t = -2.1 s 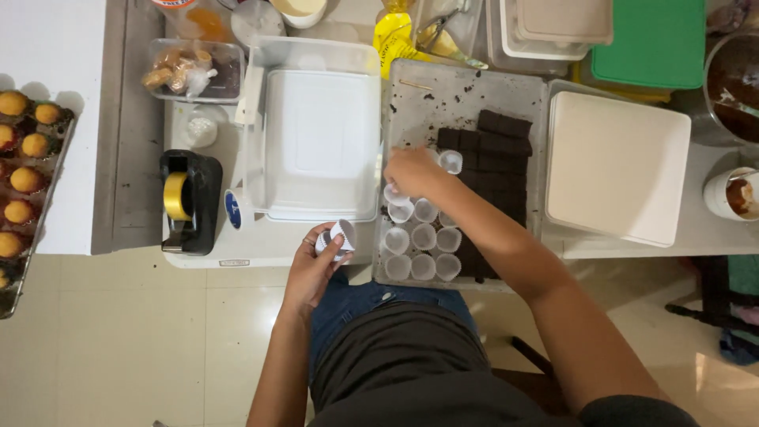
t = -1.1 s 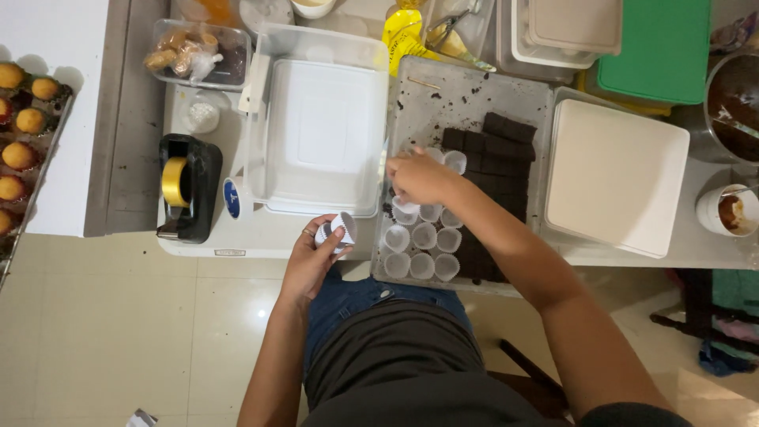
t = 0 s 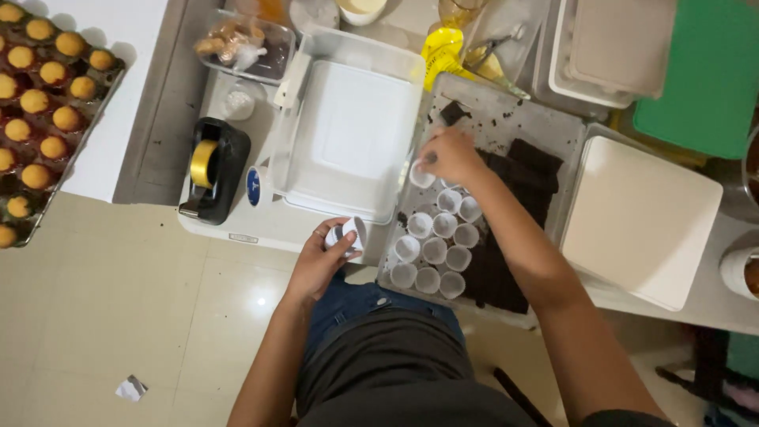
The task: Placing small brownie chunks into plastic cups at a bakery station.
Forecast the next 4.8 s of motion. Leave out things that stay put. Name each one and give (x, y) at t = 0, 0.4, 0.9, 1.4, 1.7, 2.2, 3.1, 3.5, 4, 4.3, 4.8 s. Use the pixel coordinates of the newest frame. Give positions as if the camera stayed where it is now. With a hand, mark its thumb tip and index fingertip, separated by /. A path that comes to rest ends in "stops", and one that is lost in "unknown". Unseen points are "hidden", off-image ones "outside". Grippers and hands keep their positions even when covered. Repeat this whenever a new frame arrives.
stack of white paper cups: (346, 235) (353, 231) (360, 220) (389, 226) (381, 232) (351, 237) (345, 250) (336, 317) (302, 343) (352, 361) (341, 324)
white paper cup: hidden hidden hidden hidden (417, 215) (416, 160) (355, 210) hidden hidden hidden hidden
left hand: (350, 235)/(348, 223) (357, 230)/(356, 217) (364, 219)/(364, 205) (396, 226)/(398, 215) (383, 232)/(385, 220) (349, 238)/(351, 224) (341, 248)/(341, 235) (329, 317)/(326, 298) (305, 360)/(293, 335) (355, 370)/(348, 351) (346, 325)/(344, 314)
right hand: (420, 168)/(421, 159) (425, 191)/(415, 181) (429, 192)/(416, 172) (410, 218)/(405, 199) (413, 210)/(410, 198) (415, 152)/(418, 146) (357, 219)/(349, 196) (352, 301)/(334, 295) (310, 324)/(296, 319) (361, 352)/(347, 342) (349, 308)/(345, 298)

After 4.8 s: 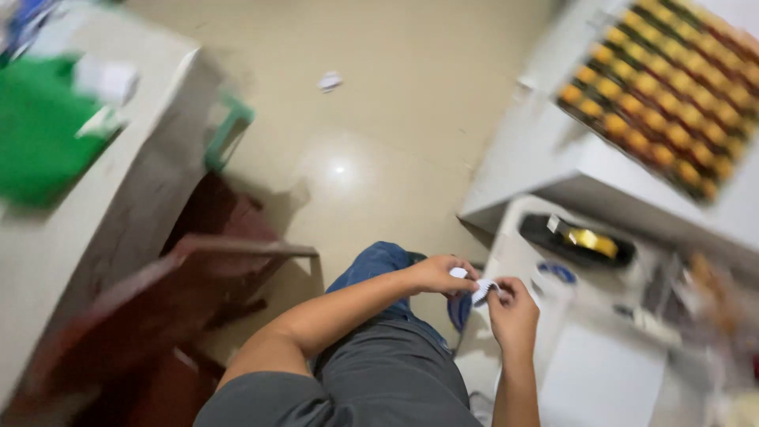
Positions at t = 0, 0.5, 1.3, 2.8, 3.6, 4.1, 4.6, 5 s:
stack of white paper cups: (471, 285) (489, 313) (502, 290) (512, 297) (469, 272) (483, 300) (497, 326) (486, 315)
white paper cup: hidden hidden (616, 362) (666, 339) stops
white paper cup: hidden hidden hidden (640, 337) (652, 364) (689, 373) stops
left hand: (475, 289)/(474, 285) (487, 323)/(491, 323) (512, 305)/(514, 306) (524, 312)/(535, 313) (483, 277)/(487, 279) (501, 301)/(502, 309) (502, 329)/(514, 330) (490, 309)/(508, 311)
right hand: (491, 289)/(497, 283) (505, 319)/(514, 314) (578, 371)/(594, 368) (596, 351)/(608, 342) (632, 376)/(640, 372) (589, 370)/(602, 370) (524, 357)/(528, 355) (619, 396)/(628, 393)

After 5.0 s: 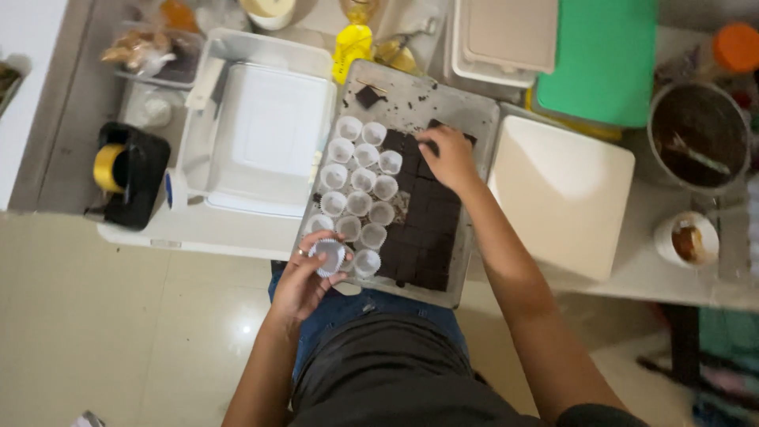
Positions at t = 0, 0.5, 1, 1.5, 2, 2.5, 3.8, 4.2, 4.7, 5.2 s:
stack of white paper cups: (327, 256) (301, 281) (302, 260) (296, 258) (293, 255) (288, 257) (283, 259) (284, 256) (287, 258) (280, 265)
white paper cup: (374, 133) (374, 133) (374, 133) (374, 133) (374, 133) (374, 133) (395, 134) stops
brownie chunk: hidden hidden hidden (456, 150) (455, 148) (401, 136) stops
brownie chunk: hidden hidden hidden hidden hidden hidden hidden (444, 151) (454, 157) (418, 144)
left hand: (321, 252)/(329, 232) (299, 277)/(301, 260) (301, 253)/(306, 237) (295, 250)/(298, 235) (291, 249)/(294, 234) (285, 251)/(288, 235) (281, 253)/(283, 237) (280, 252)/(281, 236) (285, 251)/(288, 237) (279, 259)/(280, 244)
right hand: (421, 148)/(420, 140) (399, 144)/(398, 129) (408, 156)/(407, 136) (458, 163)/(459, 152) (464, 166)/(457, 142) (409, 154)/(407, 127) (416, 140)/(411, 135) (461, 154)/(437, 143) (457, 172)/(453, 146) (421, 160)/(421, 138)

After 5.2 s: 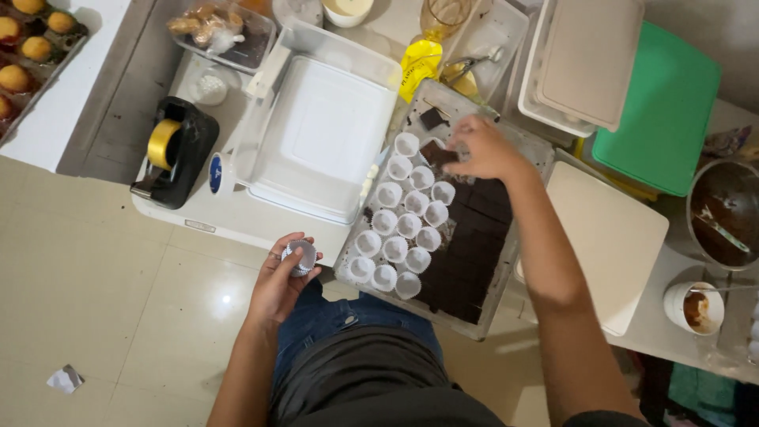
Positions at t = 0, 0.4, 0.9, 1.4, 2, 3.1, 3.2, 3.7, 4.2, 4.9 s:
stack of white paper cups: (299, 257) (287, 261) (305, 233) hidden hidden hidden hidden hidden (328, 208) (322, 224)
brownie chunk: (447, 157) (417, 139) (416, 137) (415, 143) (421, 122) (411, 136) stops
left hand: (299, 250)/(302, 236) (286, 254)/(287, 239) (315, 227)/(315, 217) (407, 138)/(391, 133) (398, 137)/(395, 133) (399, 134)/(395, 132) (399, 133)/(396, 130) (392, 139)/(387, 127) (348, 203)/(345, 197) (341, 218)/(340, 214)
right hand: (448, 173)/(450, 151) (417, 154)/(418, 132) (416, 153)/(417, 131) (417, 160)/(417, 135) (421, 145)/(423, 120) (412, 156)/(419, 133) (414, 158)/(417, 134) (433, 148)/(442, 125) (471, 198)/(478, 175) (472, 200)/(482, 187)

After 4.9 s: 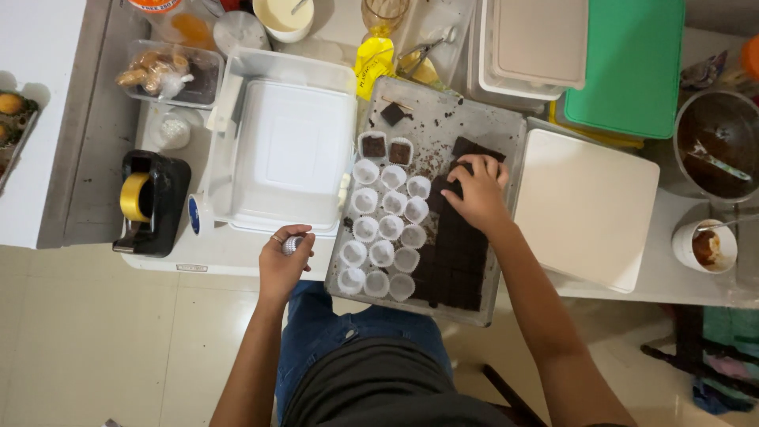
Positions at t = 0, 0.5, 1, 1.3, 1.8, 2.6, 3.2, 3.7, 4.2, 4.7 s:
stack of white paper cups: (293, 244) (292, 247) (284, 253) (280, 255) (280, 254) (290, 251) hidden hidden hidden hidden
brownie chunk: (448, 190) (439, 200) (427, 182) (421, 182) (423, 183) (419, 182) (426, 181) (420, 186) stops
left hand: (312, 236)/(310, 231) (310, 237)/(308, 230) (303, 245)/(300, 238) (299, 245)/(297, 238) (298, 246)/(296, 239) (308, 243)/(306, 236) (409, 189)/(404, 179) (414, 172)/(404, 163) (409, 198)/(411, 186) (411, 198)/(403, 198)
right hand: (445, 195)/(454, 182) (436, 217)/(437, 188) (427, 198)/(434, 179) (421, 198)/(427, 178) (428, 198)/(429, 177) (427, 200)/(422, 172) (430, 195)/(433, 173) (426, 200)/(423, 174) stops

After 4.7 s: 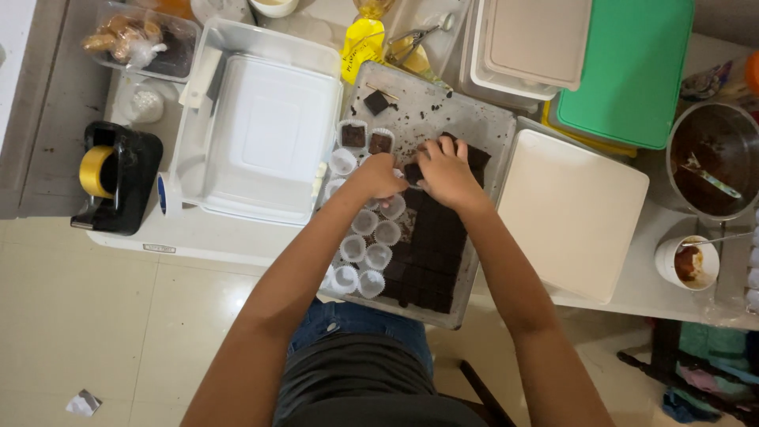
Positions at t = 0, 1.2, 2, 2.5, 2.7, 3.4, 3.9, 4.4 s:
stack of white paper cups: hidden hidden (272, 199) (262, 205) (262, 205) (263, 215) (265, 215) (260, 222)
white paper cup: (410, 176) (408, 167) (407, 165) (412, 158) (414, 150) (409, 147) stops
brownie chunk: (413, 173) (409, 167) (406, 166) (412, 157) (414, 149) stops
brownie chunk: hidden hidden hidden hidden hidden (427, 184) (451, 205) (446, 206)
left hand: (405, 185)/(397, 184) (352, 151)/(353, 133) (289, 194)/(288, 180) (282, 202)/(281, 184) (281, 202)/(280, 185) (280, 211)/(279, 195) (282, 209)/(281, 194) (277, 215)/(275, 200)
right hand: (423, 185)/(420, 159) (412, 181)/(412, 157) (413, 190)/(411, 146) (417, 171)/(419, 150) (420, 161)/(421, 139) (421, 198)/(429, 173) (453, 230)/(470, 201) (439, 217)/(456, 202)

